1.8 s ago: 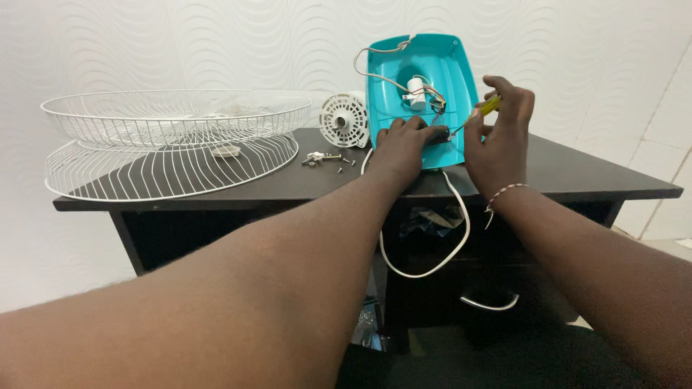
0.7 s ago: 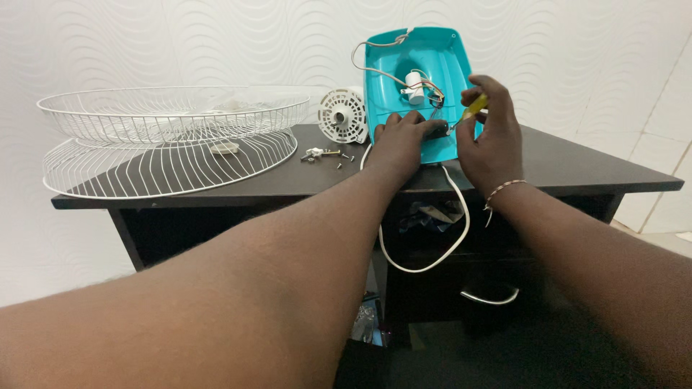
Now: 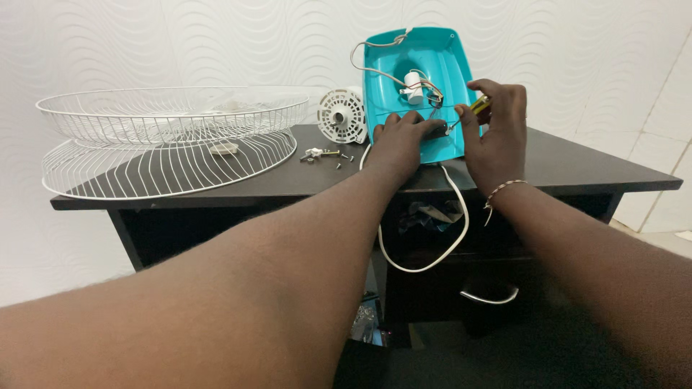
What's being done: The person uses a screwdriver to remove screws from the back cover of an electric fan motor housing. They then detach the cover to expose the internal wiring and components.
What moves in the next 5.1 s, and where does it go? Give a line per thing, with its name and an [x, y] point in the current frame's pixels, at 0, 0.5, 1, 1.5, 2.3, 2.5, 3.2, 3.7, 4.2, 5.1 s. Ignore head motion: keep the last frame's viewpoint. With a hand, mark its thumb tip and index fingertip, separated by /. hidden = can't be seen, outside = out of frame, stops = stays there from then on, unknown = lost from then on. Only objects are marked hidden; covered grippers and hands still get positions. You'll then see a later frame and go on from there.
yellow-handled screwdriver: [476, 108] [476, 111] [486, 106] [484, 105] [479, 114] [484, 111] [466, 111] [464, 115] [458, 121] [490, 112]
right hand: [461, 110]/[477, 82] [462, 112]/[482, 95] [481, 106]/[499, 81] [483, 109]/[505, 75] [465, 113]/[485, 99] [471, 108]/[495, 90] [462, 118]/[471, 85] [449, 117]/[458, 98] [443, 135]/[454, 118] [486, 101]/[503, 88]

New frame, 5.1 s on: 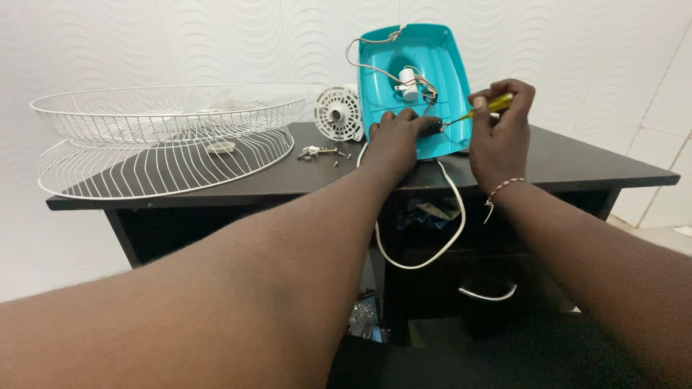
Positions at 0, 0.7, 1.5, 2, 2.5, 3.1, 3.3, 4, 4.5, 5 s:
yellow-handled screwdriver: [487, 108] [461, 126] [458, 123] [456, 121] [450, 121] [454, 124] [454, 124] [444, 133] stops
left hand: [410, 142]/[439, 120] [411, 144]/[439, 121] [412, 141]/[440, 120] [412, 143]/[440, 121] [426, 141]/[436, 113] [424, 126]/[423, 125] [411, 119]/[408, 117] [330, 145]/[327, 142] [316, 151]/[324, 151] [324, 153]/[323, 151]
right hand: [483, 97]/[499, 84] [445, 126]/[462, 121] [448, 130]/[457, 119] [446, 129]/[463, 120] [437, 123]/[448, 119] [435, 122]/[444, 135] [432, 120]/[448, 138] [427, 134]/[439, 147] [428, 137]/[444, 154] [430, 136]/[446, 150]

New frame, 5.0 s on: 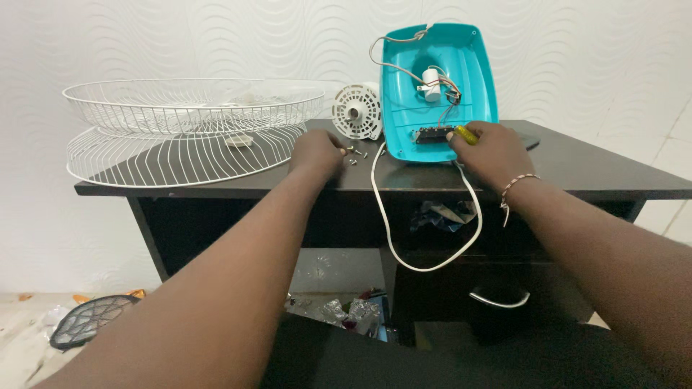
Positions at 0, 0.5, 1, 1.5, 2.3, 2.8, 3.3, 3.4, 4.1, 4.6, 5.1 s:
yellow-handled screwdriver: [467, 135] [465, 137] [466, 136] [480, 129] [499, 115] [484, 116] [463, 130] [462, 132] [468, 128] [466, 119] [443, 121]
teal fan base with wiring: [438, 93] [442, 93] [440, 91] [444, 89] [449, 88] [462, 92] [456, 90] [453, 89] [464, 93] [450, 100] [454, 98]
left hand: [344, 150]/[342, 148] [375, 110]/[371, 101] [422, 74]/[390, 92] [422, 93]/[401, 101] [430, 116]/[414, 118] [432, 109]/[379, 77] [395, 94]/[372, 84] [394, 109]/[355, 72] [389, 113]/[378, 77] [409, 120]/[398, 98] [416, 128]/[375, 95]
right hand: [451, 137]/[466, 152] [449, 139]/[463, 143] [450, 138]/[464, 141] [463, 125]/[473, 131] [482, 107]/[485, 117] [472, 96]/[481, 106] [468, 98]/[460, 128] [464, 103]/[459, 132] [469, 103]/[465, 113] [453, 112]/[466, 112] [429, 127]/[433, 114]

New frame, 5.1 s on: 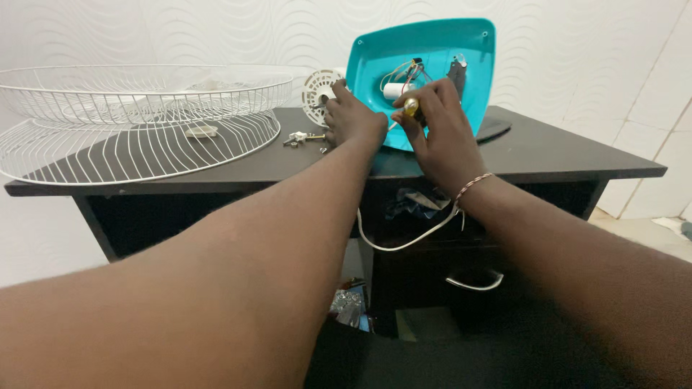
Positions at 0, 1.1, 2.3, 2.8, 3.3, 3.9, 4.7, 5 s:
yellow-handled screwdriver: [410, 108] [375, 109] [374, 104] [374, 107] [372, 109] [374, 110] [384, 109] [387, 105]
teal fan base with wiring: [421, 85] [430, 89] [432, 89] [433, 88] [432, 89] [431, 89] [438, 88] [438, 88]
left hand: [385, 116]/[341, 82] [380, 118]/[350, 99] [362, 109]/[350, 106] [362, 107]/[352, 106] [364, 111]/[352, 106] [363, 112]/[351, 106] [363, 111]/[354, 107] [356, 105]/[355, 104]
right hand: [395, 114]/[399, 101] [397, 123]/[362, 91] [394, 118]/[364, 81] [399, 125]/[364, 94] [401, 127]/[365, 97] [398, 127]/[365, 98] [386, 122]/[377, 98] [395, 115]/[376, 81]

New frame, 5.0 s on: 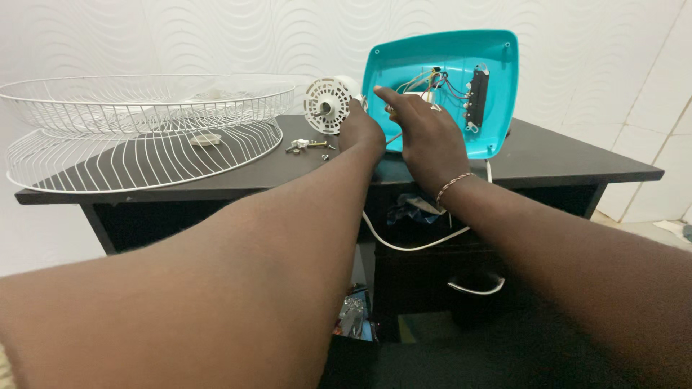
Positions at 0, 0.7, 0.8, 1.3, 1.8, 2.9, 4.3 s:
yellow-handled screwdriver: [390, 110] [394, 113] [394, 110] [389, 121] hidden [394, 123] [414, 101]
left hand: [360, 110]/[358, 109] [362, 112]/[361, 110] [362, 112]/[361, 110] [381, 122]/[361, 111] [371, 119]/[362, 111] [383, 124]/[365, 114] [376, 121]/[357, 106]
right hand: [399, 120]/[379, 87] [399, 123]/[382, 95] [401, 121]/[382, 90] [382, 131]/[379, 108] [397, 126]/[380, 108] [384, 131]/[382, 111] [413, 111]/[407, 81]

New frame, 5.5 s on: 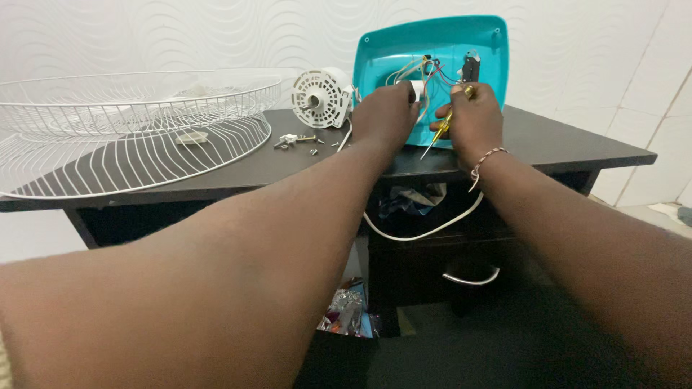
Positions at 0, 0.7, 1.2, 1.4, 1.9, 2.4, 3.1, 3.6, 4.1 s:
yellow-handled screwdriver: [444, 124] [430, 126] [426, 129] [426, 128] [425, 128] [425, 127] [427, 130] [431, 103] [417, 98]
left hand: [416, 106]/[407, 104] [412, 108]/[396, 92] [420, 120]/[393, 99] [418, 122]/[401, 108] [411, 114]/[408, 104] [406, 99]/[398, 93] [411, 104]/[399, 100] [406, 93]/[396, 95] [420, 108]/[404, 99]
right hand: [455, 87]/[456, 89] [436, 93]/[439, 96] [431, 99]/[431, 104] [430, 96]/[430, 104] [427, 98]/[427, 105] [427, 97]/[428, 102] [427, 98]/[425, 107] [430, 78]/[437, 69] [431, 78]/[420, 87]

